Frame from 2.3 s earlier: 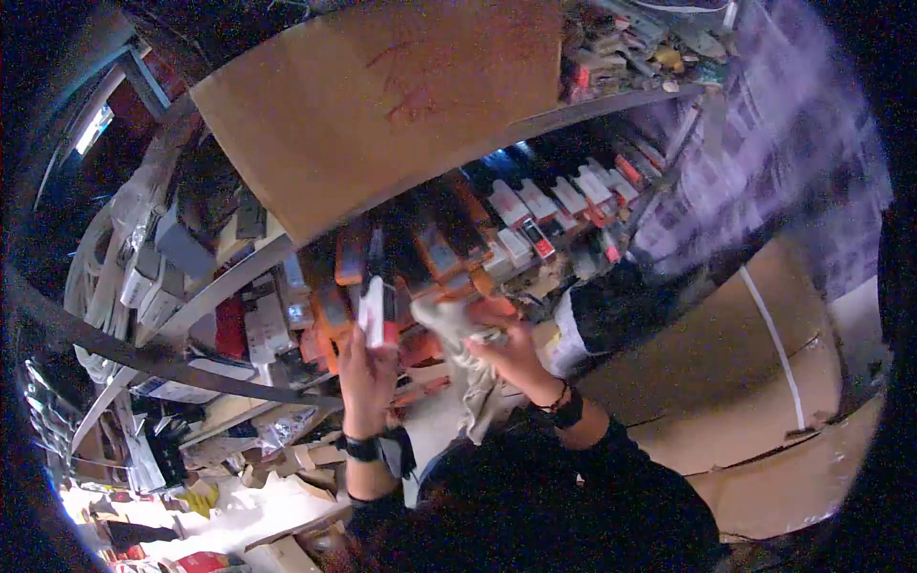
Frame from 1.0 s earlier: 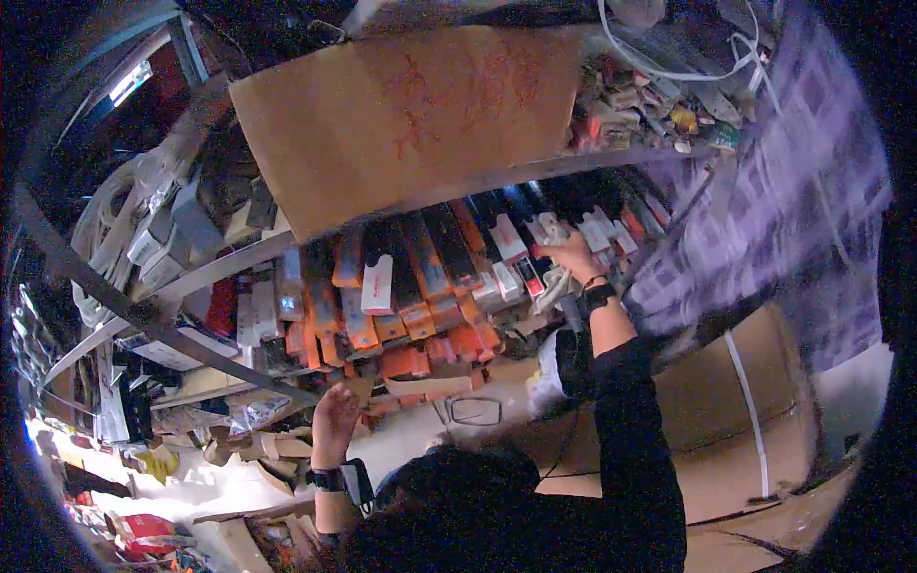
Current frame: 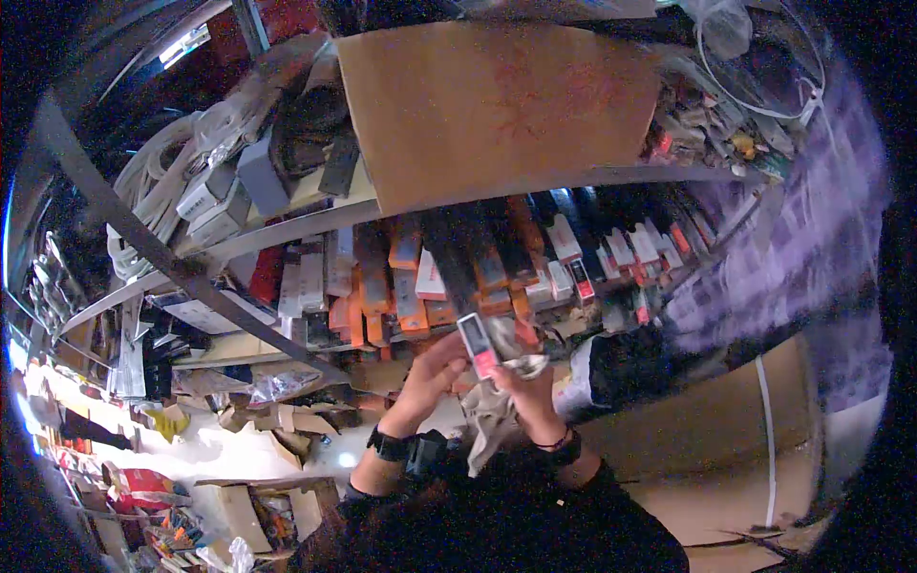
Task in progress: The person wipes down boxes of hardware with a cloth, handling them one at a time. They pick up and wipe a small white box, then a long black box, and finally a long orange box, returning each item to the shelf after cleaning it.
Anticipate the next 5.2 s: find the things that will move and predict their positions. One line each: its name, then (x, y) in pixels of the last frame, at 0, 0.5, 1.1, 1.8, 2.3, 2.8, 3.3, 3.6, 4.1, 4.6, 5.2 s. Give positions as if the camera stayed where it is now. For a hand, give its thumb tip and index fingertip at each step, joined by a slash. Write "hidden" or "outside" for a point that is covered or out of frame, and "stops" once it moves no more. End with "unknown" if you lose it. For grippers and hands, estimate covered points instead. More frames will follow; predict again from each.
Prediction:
off-white cloth: (490, 408) (481, 381) (457, 259) (390, 349) (483, 270) (389, 350) (463, 244) (433, 234) (474, 367) (570, 383) (648, 441)
long black box with white ends: (458, 294) (392, 302) (446, 313) (451, 285) (425, 297) (432, 278) (409, 291) (403, 298) (426, 288) (576, 262) (609, 220)
left hand: (468, 368)/(471, 338) (398, 381)/(397, 349) (406, 392)/(410, 378) (368, 369)/(391, 358) (356, 378)/(370, 348) (372, 381)/(361, 362) (349, 369)/(366, 369) (347, 366)/(362, 365) (403, 391)/(412, 357) (563, 334)/(569, 301) (623, 256)/(627, 241)
right hand: (489, 371)/(498, 351) (481, 381)/(484, 354) (473, 287)/(457, 267) (406, 386)/(396, 356) (458, 208)/(467, 191) (401, 379)/(397, 361) (448, 213)/(455, 207) (430, 238)/(437, 227) (492, 337)/(471, 336) (575, 383)/(562, 384) (648, 442)/(641, 434)

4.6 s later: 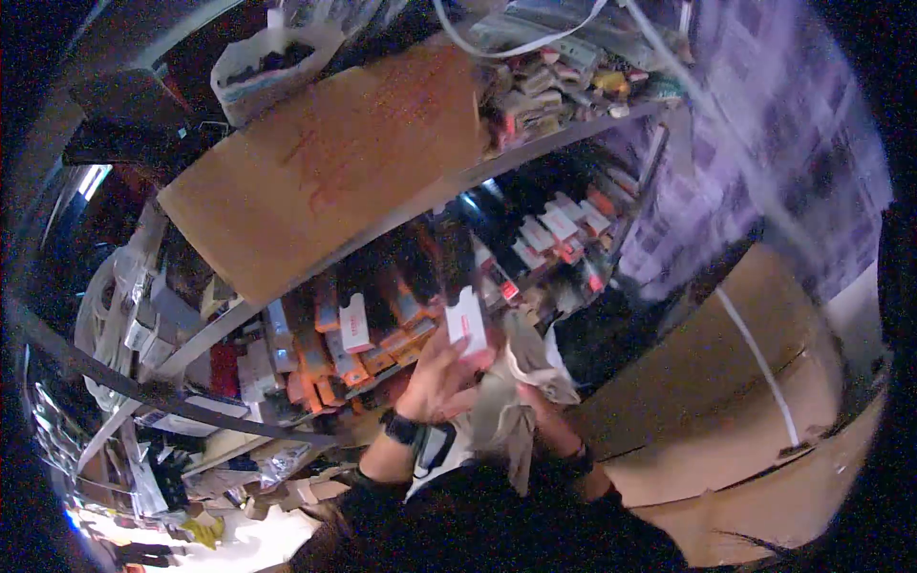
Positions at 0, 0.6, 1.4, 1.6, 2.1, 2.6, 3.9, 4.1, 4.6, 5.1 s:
off-white cloth: (516, 387) (624, 414) (558, 398) (563, 402) (603, 419) (631, 418) (486, 231) (489, 225) (510, 275) (485, 391)
long black box with white ends: (351, 301) (351, 301) (354, 304) (361, 291) (461, 226) (508, 223) hidden hidden hidden hidden
long black box with white ends: (457, 279) (509, 214) (509, 231) (509, 231) (509, 231) hidden hidden hidden hidden hidden
long black box with white ends: (460, 235) (460, 235) (460, 235) (460, 235) (460, 235) (460, 235) (460, 235) (463, 226) (469, 226) (415, 312)
left hand: (469, 352)/(470, 317) (538, 242)/(538, 226) (374, 333)/(341, 307) (365, 327)/(357, 308) (465, 259)/(472, 246) (531, 252)/(511, 218) (336, 427)/(342, 414) (341, 424)/(345, 411) (337, 428)/(342, 417) (382, 402)/(388, 383)
right hand: (519, 386)/(511, 389) (623, 416)/(615, 409) (569, 396)/(558, 391) (569, 404)/(560, 398) (610, 417)/(600, 414) (628, 439)/(619, 437) (481, 267)/(484, 227) (476, 261)/(492, 228) (513, 240)/(508, 244) (465, 368)/(475, 344)

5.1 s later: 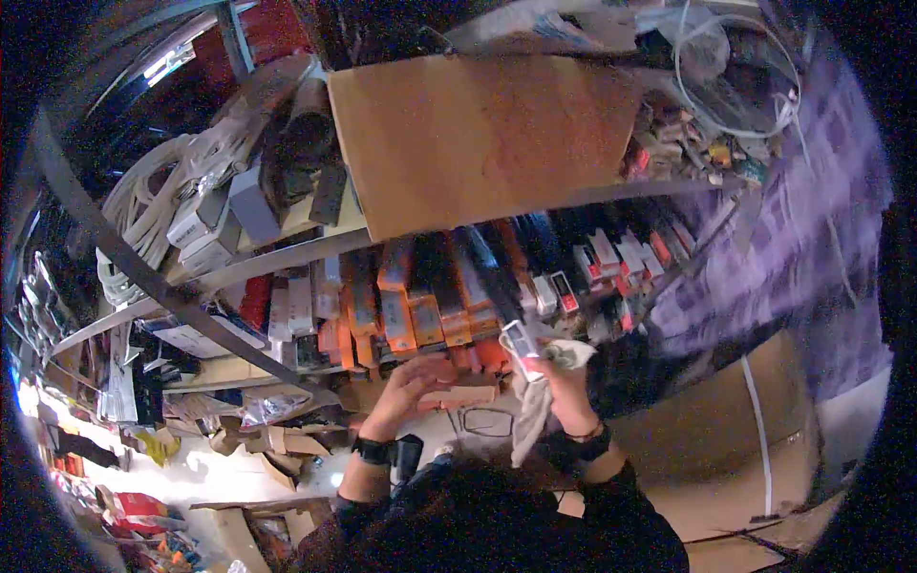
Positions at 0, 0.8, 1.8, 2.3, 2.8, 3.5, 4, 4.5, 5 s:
off-white cloth: (542, 390) (404, 350) (362, 374) (435, 276) (403, 321) (389, 289) (436, 265) (361, 363) (418, 267)
long black box with white ends: (499, 298) (421, 304) (399, 304) (397, 308) (390, 324) (391, 338) (393, 314) (397, 304) (394, 315)
left hand: (434, 376)/(442, 358) (399, 395)/(394, 370) (362, 401)/(368, 390) (380, 405)/(359, 371) (364, 393)/(368, 382) (363, 394)/(372, 383) (362, 392)/(374, 383) (363, 389)/(371, 375) (369, 397)/(381, 382)
right hand: (532, 363)/(543, 344) (432, 368)/(409, 347) (389, 389)/(365, 376) (426, 226)/(430, 226) (414, 351)/(402, 301) (389, 321)/(381, 295) (432, 235)/(424, 240) (399, 396)/(379, 386) (411, 270)/(418, 256)

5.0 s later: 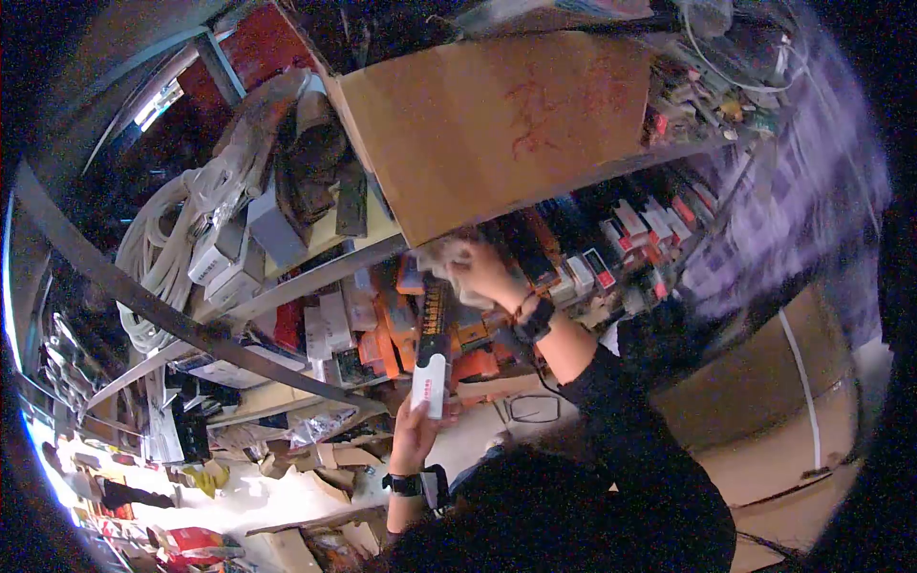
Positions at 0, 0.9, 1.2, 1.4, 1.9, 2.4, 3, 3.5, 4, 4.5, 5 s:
off-white cloth: (451, 265) (666, 406) (674, 408) (674, 407) (668, 404) (669, 395) (667, 392) (621, 353) (436, 331) (511, 231) (419, 347)
long black box with white ends: (434, 318) (590, 225) (605, 241) stops
long black box with white ends: (596, 266) (596, 266) (596, 266) (596, 266) (594, 261) (599, 223) (584, 230) (488, 280) (476, 265) (464, 295) (468, 286)
left hand: (420, 404)/(430, 386) (623, 247)/(622, 241) (627, 275)/(618, 255) (609, 309)/(605, 303) (606, 273)/(614, 272) (626, 256)/(611, 237) (577, 266)/(589, 265) (474, 368)/(456, 331) (459, 369)/(434, 342) (453, 378)/(429, 359) (452, 383)/(428, 362)
right hand: (445, 270)/(450, 254) (686, 425)/(679, 406) (699, 425)/(689, 406) (694, 414)/(692, 398) (664, 422)/(679, 411) (654, 406)/(663, 402) (674, 399)/(663, 391) (652, 353)/(620, 346) (464, 356)/(459, 314) (472, 228)/(469, 211) (447, 369)/(422, 340)

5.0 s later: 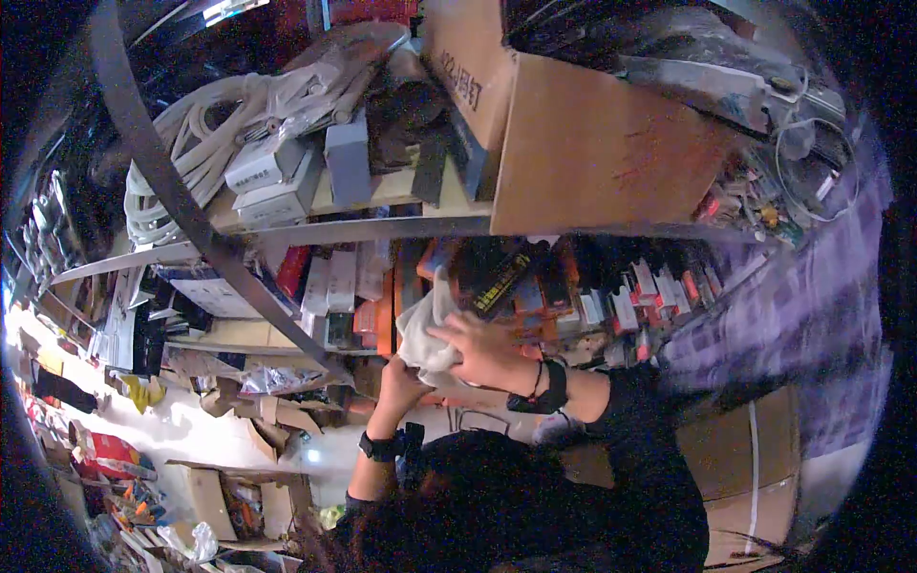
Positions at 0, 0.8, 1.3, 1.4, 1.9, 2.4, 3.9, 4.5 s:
off-white cloth: (428, 332) (463, 320) (447, 333) (451, 331) (448, 331) (409, 346) (560, 416) (483, 329)
long black box with white ends: (491, 289) (502, 285) (509, 281) (510, 285) (499, 287) (502, 293) (535, 308) (537, 307)
left hand: (443, 377)/(424, 350) (441, 377)/(424, 352) (446, 374)/(420, 322) (471, 377)/(459, 323) (445, 356)/(435, 323) (414, 353)/(394, 330) (538, 438)/(547, 395) (476, 341)/(459, 301)
right hand: (448, 363)/(434, 327) (482, 343)/(476, 316) (457, 358)/(478, 305) (470, 361)/(484, 310) (452, 390)/(442, 377) (472, 354)/(463, 344) (533, 386)/(544, 363) (547, 377)/(546, 350)

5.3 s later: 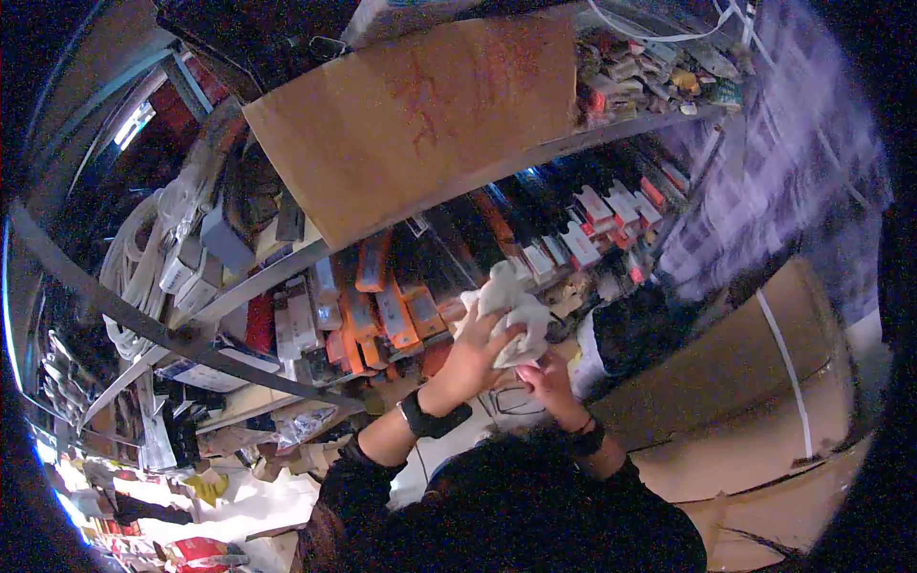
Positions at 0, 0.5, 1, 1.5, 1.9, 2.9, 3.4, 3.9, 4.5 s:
off-white cloth: (506, 315) (433, 228) (504, 292) (445, 236) (523, 319) (425, 233) (513, 325) (353, 363) (359, 367)
long black box with white ends: (461, 269) (488, 302) (470, 283) (494, 307) (469, 282) (490, 304) (466, 280) (543, 272) (556, 219)
left hand: (515, 364)/(522, 324) (442, 237)/(427, 207) (513, 337)/(520, 301) (466, 263)/(452, 229) (525, 374)/(535, 340) (444, 243)/(425, 222) (516, 378)/(507, 348) (329, 380)/(326, 351) (340, 383)/(341, 354)
right hand: (521, 368)/(517, 355) (558, 370)/(541, 362) (569, 357)/(535, 371) (568, 350)/(524, 369) (553, 345)/(516, 349) (554, 355)/(535, 361) (556, 358)/(538, 365) (575, 338)/(569, 320) (570, 252)/(577, 225)

